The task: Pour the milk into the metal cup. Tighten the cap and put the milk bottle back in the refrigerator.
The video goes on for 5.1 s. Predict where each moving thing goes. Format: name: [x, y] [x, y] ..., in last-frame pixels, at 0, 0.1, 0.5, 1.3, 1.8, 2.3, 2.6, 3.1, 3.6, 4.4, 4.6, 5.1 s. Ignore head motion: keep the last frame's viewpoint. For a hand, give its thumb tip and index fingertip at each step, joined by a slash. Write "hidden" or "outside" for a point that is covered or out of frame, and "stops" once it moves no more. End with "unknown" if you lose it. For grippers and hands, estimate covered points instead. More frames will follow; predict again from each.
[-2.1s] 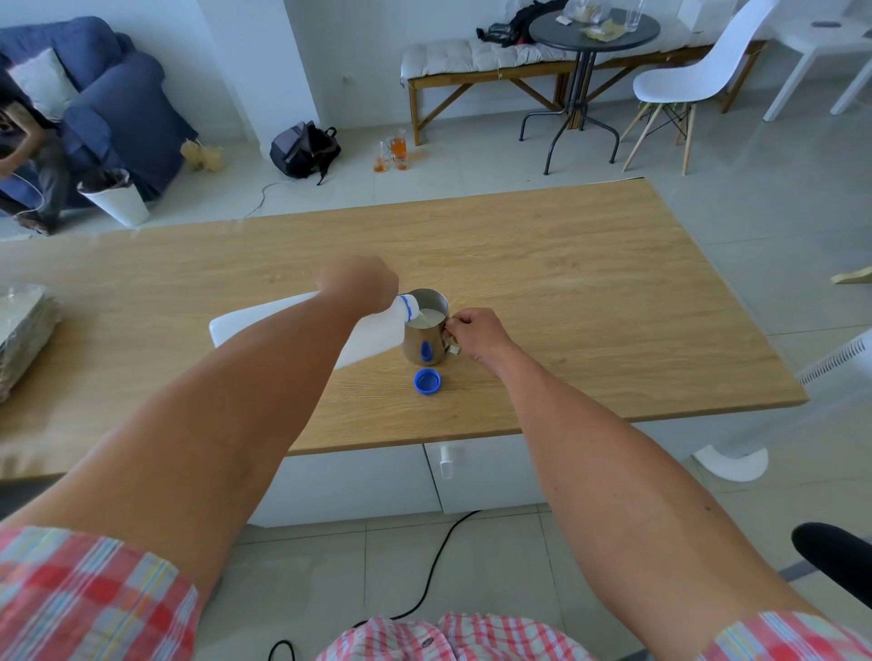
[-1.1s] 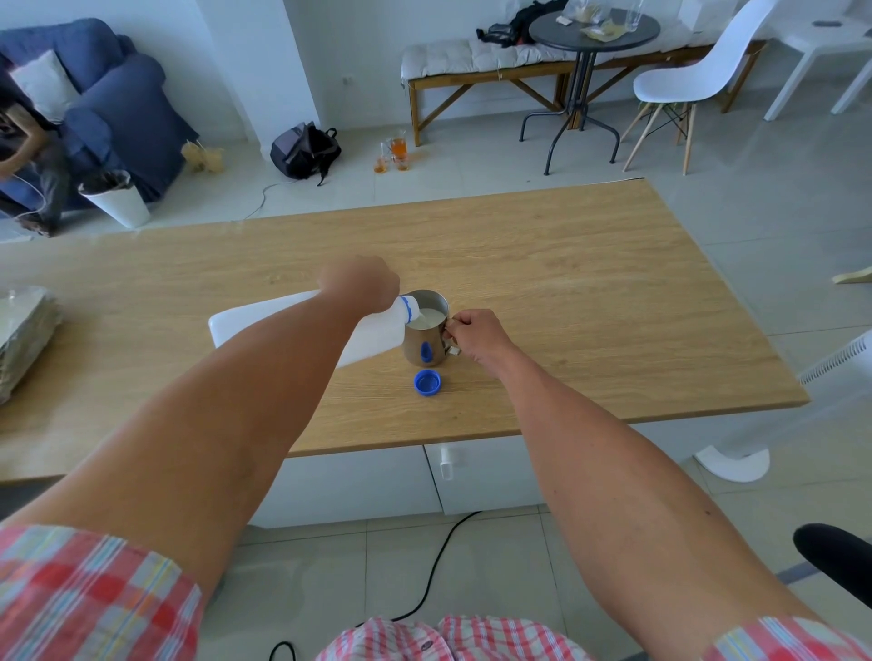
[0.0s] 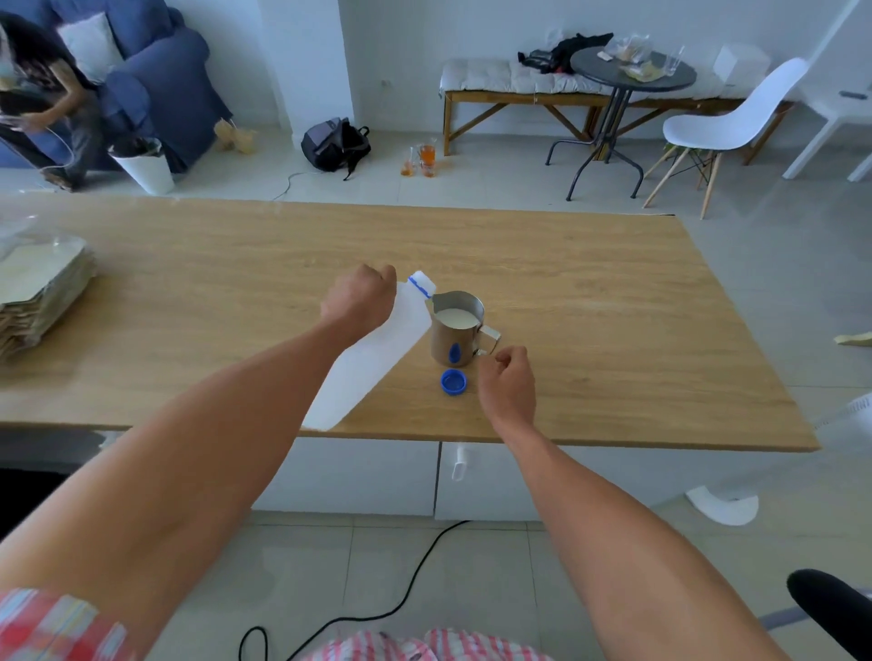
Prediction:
white plastic milk bottle: [365, 357] [363, 349] [364, 320] [369, 334] [368, 334] [371, 333] [374, 334] [375, 334] [368, 335] [345, 339] [337, 340] [202, 429]
blue bottle cap: [454, 382] [454, 382] [453, 381] [360, 256] [359, 260] [352, 257] [353, 256] [353, 256] [359, 257] [333, 254] [311, 260] [118, 361]
left hand: [376, 275]/[371, 301] [356, 263]/[357, 293] [322, 283]/[327, 310] [327, 300]/[333, 323] [325, 299]/[337, 319] [325, 301]/[331, 322] [323, 299]/[330, 319] [324, 303]/[336, 323] [329, 302]/[320, 318] [290, 306]/[282, 328] [280, 312]/[279, 338] [99, 430]/[144, 454]
right hand: [486, 358]/[493, 364] [462, 376]/[476, 375] [439, 387]/[451, 380] [347, 272]/[368, 253] [378, 272]/[339, 252] [338, 271]/[365, 246] [334, 256]/[384, 261] [337, 246]/[383, 272] [404, 279]/[406, 293] [390, 326]/[361, 352] [378, 326]/[354, 361] [244, 396]/[231, 433]

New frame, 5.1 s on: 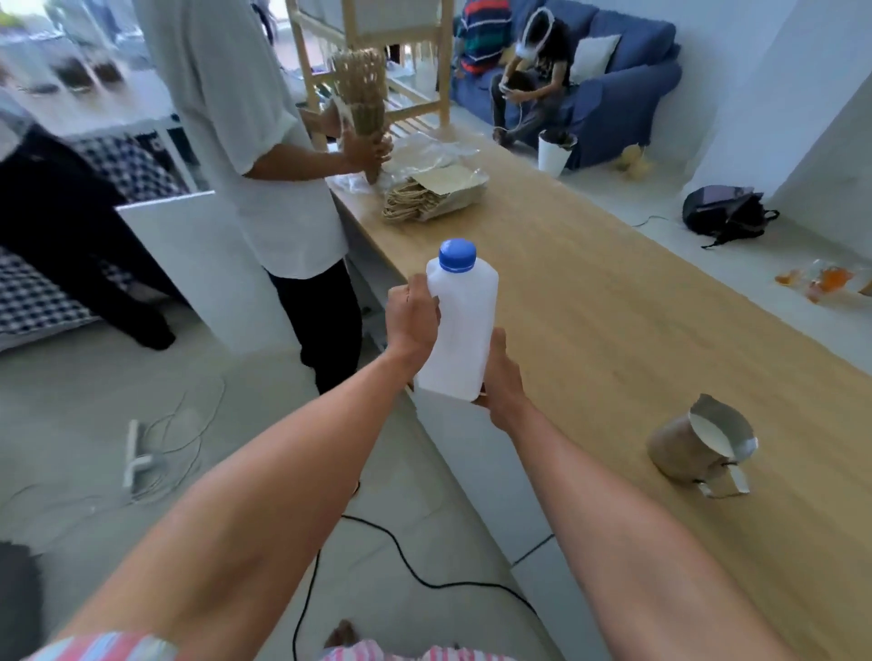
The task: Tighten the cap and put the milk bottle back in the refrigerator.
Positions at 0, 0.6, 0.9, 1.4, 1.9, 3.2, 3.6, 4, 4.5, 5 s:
white plastic milk bottle: [458, 327] [115, 360] outside outside outside outside outside outside outside outside
blue bottle cap: [458, 253] [55, 271] outside outside outside hidden hidden outside outside outside
left hand: [423, 281]/[430, 310] [7, 328]/[15, 362] outside outside outside unknown
right hand: [493, 332]/[465, 346] [170, 339]/[156, 379] outside outside outside unknown

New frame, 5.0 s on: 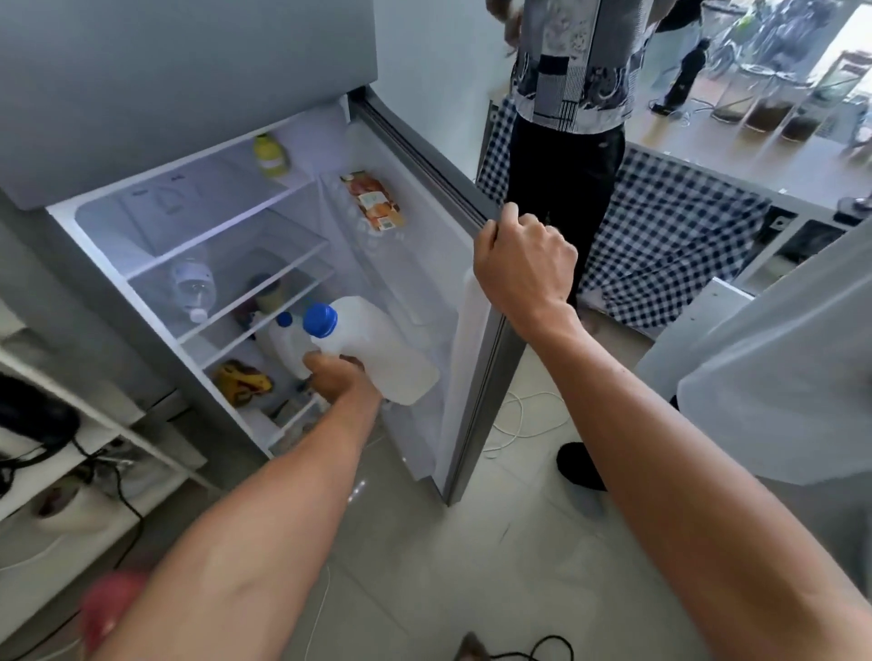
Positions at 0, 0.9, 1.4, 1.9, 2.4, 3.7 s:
white plastic milk bottle: [375, 350] [424, 363] [424, 363] hidden hidden hidden
blue bottle cap: [320, 320] [420, 316] [420, 316] hidden hidden hidden
gray lower refrigerator door: [431, 293] [444, 278] [425, 303] [335, 358] [304, 323] [302, 280]
left hand: [317, 345]/[343, 332] [405, 344]/[420, 354] [362, 299]/[377, 308] [268, 300]/[286, 312] [150, 274]/[189, 295] [163, 245]/[108, 213]
right hand: [499, 225]/[510, 242] [504, 220]/[523, 222] [482, 231]/[496, 248] [325, 251]/[347, 261] [292, 222]/[288, 193] [242, 230]/[211, 172]

